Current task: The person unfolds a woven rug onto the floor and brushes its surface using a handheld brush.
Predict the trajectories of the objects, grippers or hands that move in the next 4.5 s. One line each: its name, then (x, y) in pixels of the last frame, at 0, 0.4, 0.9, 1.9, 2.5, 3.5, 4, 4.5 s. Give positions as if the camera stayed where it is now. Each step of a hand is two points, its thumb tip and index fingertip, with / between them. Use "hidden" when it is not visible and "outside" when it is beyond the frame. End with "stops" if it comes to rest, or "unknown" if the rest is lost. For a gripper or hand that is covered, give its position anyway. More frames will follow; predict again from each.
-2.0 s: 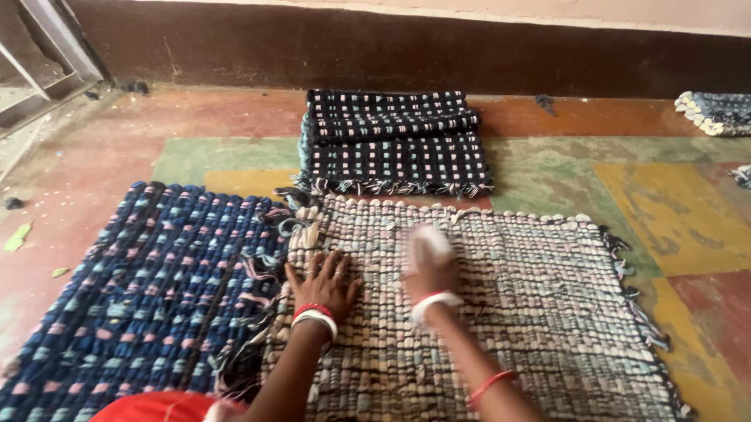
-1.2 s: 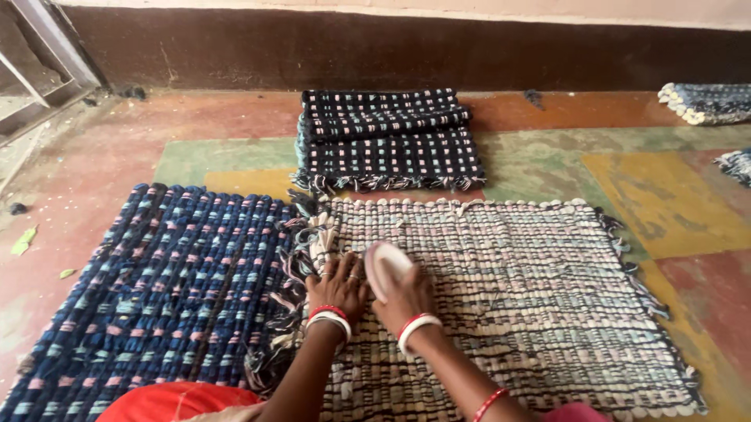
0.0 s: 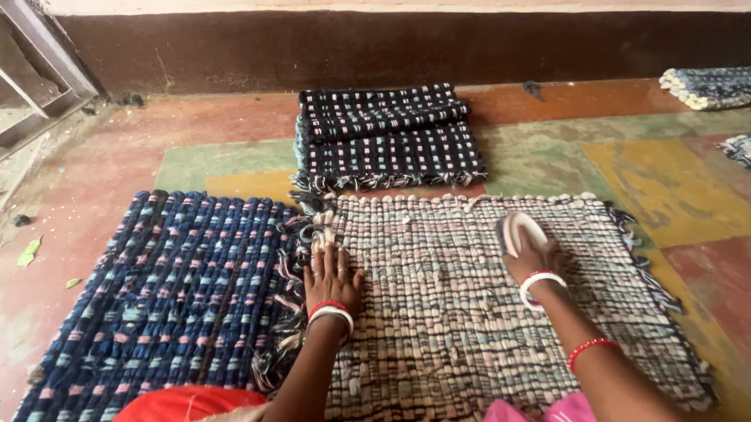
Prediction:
beige pastel woven rug: (487, 300) (487, 300) (487, 300) (479, 276) (473, 277) (489, 287) (536, 153) (498, 308)
white and pink oval scrub brush: (522, 238) (440, 260) (496, 241) (493, 224) (492, 224) (504, 223) (640, 74) (593, 253)
left hand: (358, 271)/(339, 247) (375, 279)/(364, 254) (407, 247)/(405, 229) (400, 241)/(386, 192) (398, 211)/(397, 205) (384, 214)/(385, 199) (377, 45)/outside (374, 214)/(369, 210)
right hand: (505, 257)/(526, 226) (430, 289)/(437, 250) (490, 266)/(518, 221) (505, 240)/(485, 205) (502, 242)/(483, 211) (523, 245)/(519, 206) (646, 126)/(678, 33) (613, 279)/(585, 229)

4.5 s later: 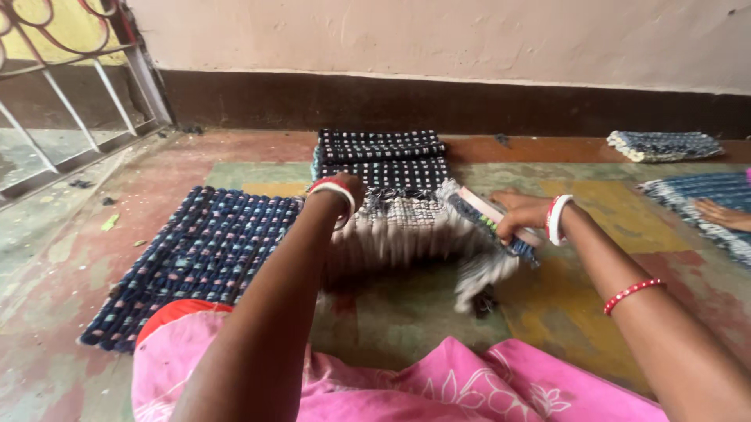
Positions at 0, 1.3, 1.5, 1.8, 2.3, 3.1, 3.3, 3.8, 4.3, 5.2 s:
beige pastel woven rug: (417, 232) (413, 283) (413, 286) (400, 290) (402, 294) (401, 284) (413, 286) (436, 290) stops
white and pink oval scrub brush: (493, 223) (487, 263) (483, 269) (417, 260) (458, 262) (464, 267) (490, 271) (456, 260) (446, 282) (413, 241)
left hand: (356, 201)/(354, 200) (397, 284)/(392, 261) (401, 285)/(392, 266) (402, 256)/(402, 260) (417, 281)/(412, 274) (423, 306)/(422, 284) (415, 310)/(418, 286) (401, 307)/(404, 282) (395, 306)/(383, 275) (377, 246)/(377, 228)
right hand: (502, 237)/(490, 210) (479, 275)/(498, 253) (476, 280)/(489, 257) (416, 276)/(432, 250) (452, 272)/(465, 259) (456, 276)/(460, 279) (480, 284)/(488, 282) (450, 285)/(476, 258) (445, 305)/(451, 262) (408, 265)/(416, 236)

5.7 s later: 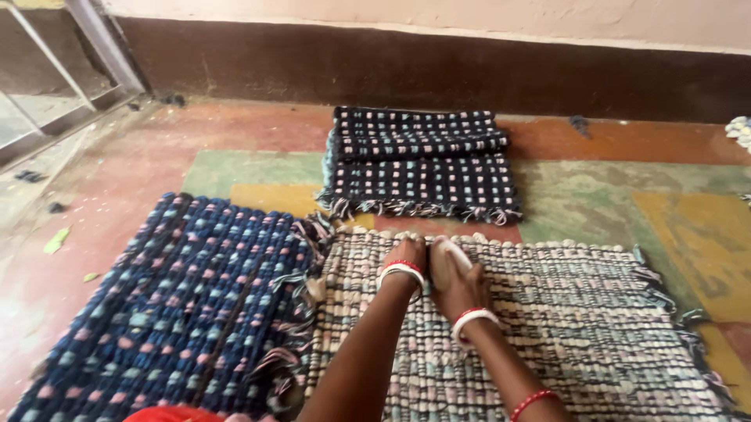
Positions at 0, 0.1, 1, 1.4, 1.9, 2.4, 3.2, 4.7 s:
white and pink oval scrub brush: (451, 263) (449, 258) (518, 281) (475, 268) (485, 266) (503, 262) (507, 260) (534, 262)
blue-gray lint clump: (383, 222) (375, 219) (314, 188) stops
left hand: (419, 248)/(419, 246) (413, 240)/(410, 234) (371, 290)/(364, 263) (372, 292)/(360, 263) (373, 297)/(361, 266) (366, 296)/(358, 272) (359, 293)/(355, 274) (353, 293)/(349, 268)
right hand: (434, 294)/(448, 252) (432, 283)/(447, 242) (490, 298)/(519, 263) (451, 285)/(472, 258) (464, 280)/(478, 253) (483, 279)/(493, 250) (488, 278)/(504, 248) (512, 281)/(535, 251)

